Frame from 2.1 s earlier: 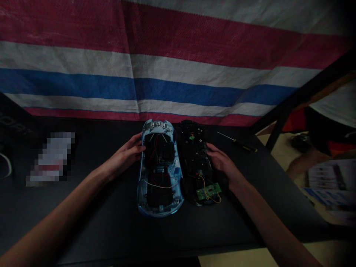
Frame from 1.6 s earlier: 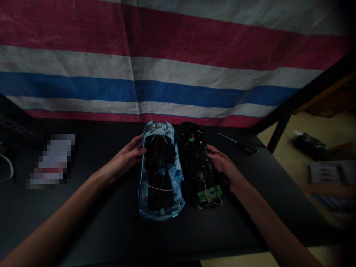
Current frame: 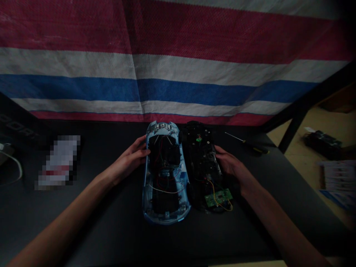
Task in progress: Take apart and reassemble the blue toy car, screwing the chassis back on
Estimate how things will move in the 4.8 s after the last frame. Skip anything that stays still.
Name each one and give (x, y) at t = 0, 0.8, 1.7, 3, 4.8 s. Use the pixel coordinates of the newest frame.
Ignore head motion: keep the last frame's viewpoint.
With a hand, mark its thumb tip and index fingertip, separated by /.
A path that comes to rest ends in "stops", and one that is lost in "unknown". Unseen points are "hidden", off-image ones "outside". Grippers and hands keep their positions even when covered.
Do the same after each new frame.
black toy car chassis: (206, 167) (207, 166) (212, 167) (209, 170) (215, 163)
right hand: (214, 156)/(207, 146) (215, 156)/(208, 147) (216, 155)/(210, 147) (214, 157)/(208, 149) (226, 155)/(214, 153)

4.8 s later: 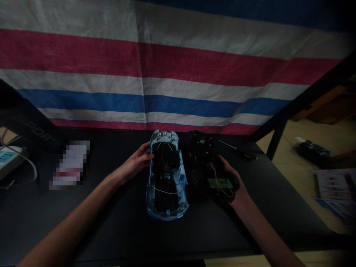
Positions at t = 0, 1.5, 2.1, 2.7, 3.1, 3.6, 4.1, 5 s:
blue toy car body shell: (166, 176) (152, 178) stops
black toy car chassis: (210, 166) (170, 180) stops
black-handled screwdriver: hidden hidden (197, 168) (197, 168) (197, 168) (197, 168) (197, 168) (201, 144)
tiny screw: hidden hidden hidden (188, 159) (187, 161) (182, 163) (182, 163) hidden
right hand: (220, 159)/(210, 158) (165, 167)/(172, 145) (181, 156)/(175, 143) (189, 161)/(187, 161) (187, 164)/(185, 166) (184, 164)/(183, 166) (184, 165)/(182, 164) (203, 148)/(206, 136)

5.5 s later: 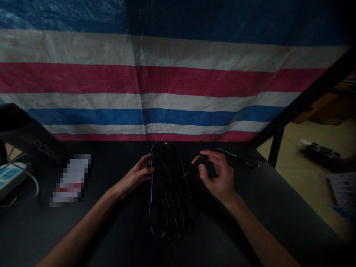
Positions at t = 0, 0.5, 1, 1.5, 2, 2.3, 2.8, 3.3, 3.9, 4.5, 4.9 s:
black-handled screwdriver: (197, 163) (198, 163) (201, 169) (201, 168) (198, 168) (198, 167) (199, 170) (199, 170) (203, 167) (218, 154) hidden
right hand: (199, 166)/(201, 154) (199, 167)/(200, 155) (196, 169)/(195, 163) (196, 165)/(191, 162) (195, 163)/(187, 160) (200, 162)/(191, 160) (200, 166)/(193, 161) (197, 164)/(191, 162) (191, 160)/(200, 168) (220, 147)/(217, 153) (212, 172)/(211, 172)

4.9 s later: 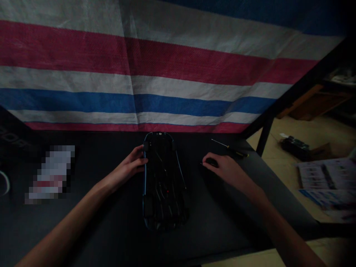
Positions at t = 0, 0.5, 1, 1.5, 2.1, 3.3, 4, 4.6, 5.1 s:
black-handled screwdriver: hidden hidden hidden hidden hidden (157, 155) (153, 161) (155, 157) (153, 164)
tiny screw: (202, 163) (199, 163) (147, 163) (147, 164) hidden hidden hidden hidden hidden
right hand: (205, 163)/(204, 162) (201, 164)/(198, 163) (154, 173)/(148, 170) (148, 166)/(145, 166) (138, 153)/(141, 157) (146, 158)/(143, 155) (143, 162)/(134, 157) (144, 159)/(141, 153) (146, 165)/(134, 160)

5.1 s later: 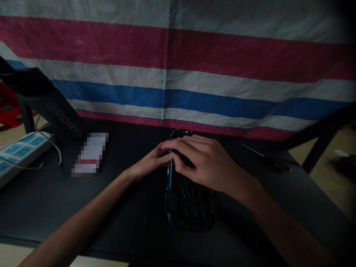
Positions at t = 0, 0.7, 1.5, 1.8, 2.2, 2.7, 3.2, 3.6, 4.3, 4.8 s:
black-handled screwdriver: (184, 158) hidden hidden hidden (188, 157) (203, 141) (210, 164) hidden hidden hidden
left hand: (175, 158)/(177, 144) (173, 157)/(173, 143) (174, 158)/(175, 143) (174, 156)/(175, 142) (174, 156)/(175, 143) (174, 154)/(174, 139) (172, 155)/(172, 140) (163, 149)/(167, 137) (165, 153)/(170, 146) (164, 154)/(169, 147)
right hand: (176, 158)/(164, 151) (171, 152)/(161, 147) (171, 154)/(165, 150) (178, 156)/(170, 152) (177, 157)/(171, 155) (198, 124)/(202, 137) (204, 158)/(203, 158) (213, 149)/(206, 151) (208, 155)/(204, 154) (208, 156)/(204, 154)

